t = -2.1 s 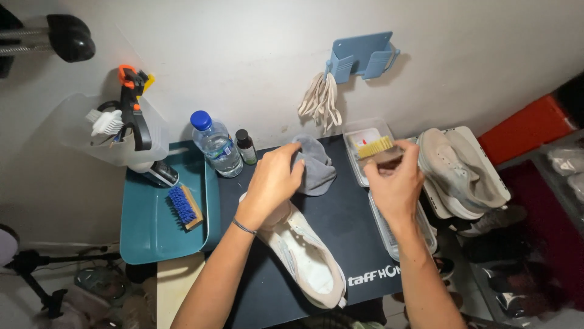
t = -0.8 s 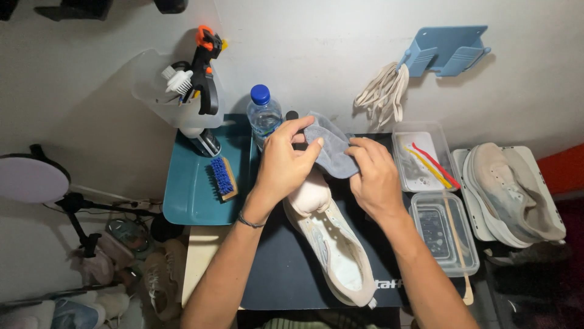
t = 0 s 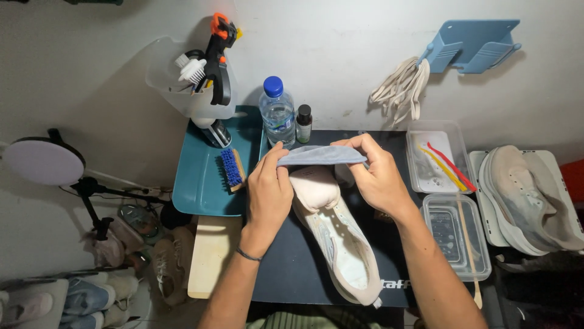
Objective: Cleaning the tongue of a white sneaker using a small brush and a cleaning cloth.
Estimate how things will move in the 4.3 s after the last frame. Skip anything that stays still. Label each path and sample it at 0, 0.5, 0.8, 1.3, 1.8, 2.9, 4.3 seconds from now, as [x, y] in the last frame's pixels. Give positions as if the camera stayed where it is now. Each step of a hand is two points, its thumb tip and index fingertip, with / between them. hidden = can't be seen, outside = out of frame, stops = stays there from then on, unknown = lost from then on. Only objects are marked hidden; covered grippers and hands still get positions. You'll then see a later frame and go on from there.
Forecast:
white sneaker: [338, 236] [338, 236] [338, 236] [347, 251] [344, 246] [344, 238] [343, 240]
gray cleaning cloth: [322, 156] [329, 178] [326, 183] [333, 179] [341, 166] [331, 176] [330, 174]
left hand: [278, 165]/[288, 149] [286, 210]/[296, 189] [286, 195]/[283, 176] [316, 164]/[325, 164] [312, 156]/[336, 169] [316, 155]/[329, 171] [321, 175]/[326, 175]
right hand: [346, 155]/[340, 152] [342, 219]/[341, 215] [337, 193]/[329, 187] [328, 203]/[324, 164] [302, 200]/[302, 162] [334, 159]/[333, 165] [330, 184]/[340, 192]

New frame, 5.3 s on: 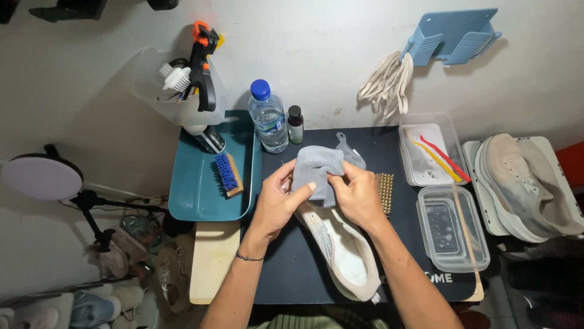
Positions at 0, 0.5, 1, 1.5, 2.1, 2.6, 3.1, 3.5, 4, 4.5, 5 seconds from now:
gray cleaning cloth: [319, 171] [315, 172] [315, 174] [315, 172] [319, 162] [328, 155] [325, 150] [334, 145] [338, 151] [340, 147] [354, 139]
left hand: [318, 186]/[309, 156] [313, 188]/[302, 164] [314, 201]/[306, 165] [308, 197]/[306, 172] [305, 180]/[308, 172] [312, 161]/[318, 170] [303, 154]/[308, 161] [309, 148]/[314, 157] [300, 122]/[334, 121] [300, 124]/[335, 122] [300, 154]/[310, 133]
right hand: [325, 174]/[323, 170] [322, 185]/[316, 177] [317, 179]/[314, 178] [312, 196]/[312, 175] [317, 179]/[318, 165] [323, 167]/[324, 157] [328, 160]/[328, 159] [343, 152]/[339, 155] [329, 159]/[327, 151] [329, 159]/[335, 158] [362, 145]/[372, 146]

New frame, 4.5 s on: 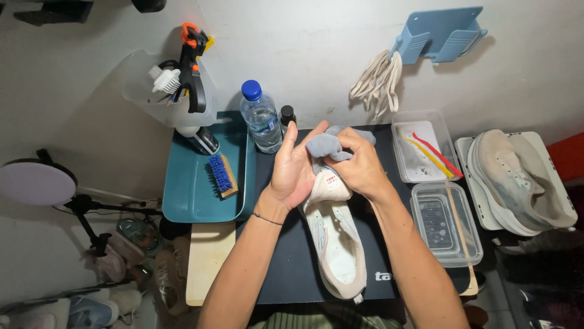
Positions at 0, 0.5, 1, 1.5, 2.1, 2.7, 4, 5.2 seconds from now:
gray cleaning cloth: [332, 145] [347, 138] [364, 146] [370, 160] [326, 168] [324, 171] [330, 177] [333, 144]
left hand: [291, 123]/[327, 121] [292, 153]/[302, 132] [301, 168]/[310, 165] [291, 171]/[300, 167] [297, 173]/[307, 173] [299, 160]/[316, 163] [298, 167]/[303, 166] [295, 170]/[300, 167]
right hand: [321, 158]/[328, 156] [354, 143]/[364, 144] [377, 145]/[375, 144] [398, 159]/[402, 155] [315, 196]/[311, 180] [315, 176]/[313, 163] [319, 185]/[331, 156] [333, 160]/[343, 132]

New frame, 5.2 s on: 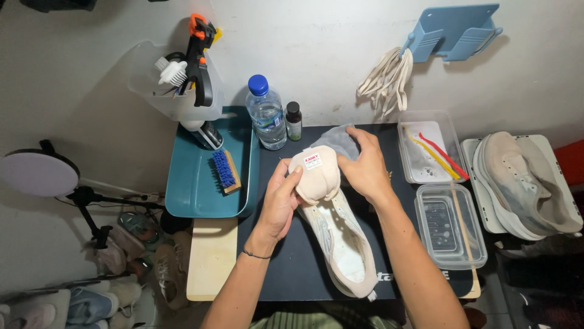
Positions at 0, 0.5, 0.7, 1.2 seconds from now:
left hand: [299, 167]/[304, 164] [313, 196]/[306, 173] [324, 217]/[303, 187] [320, 243]/[307, 192]
right hand: [338, 158]/[349, 130] [345, 194]/[348, 167] [339, 195]/[339, 173] [339, 192]/[340, 186]

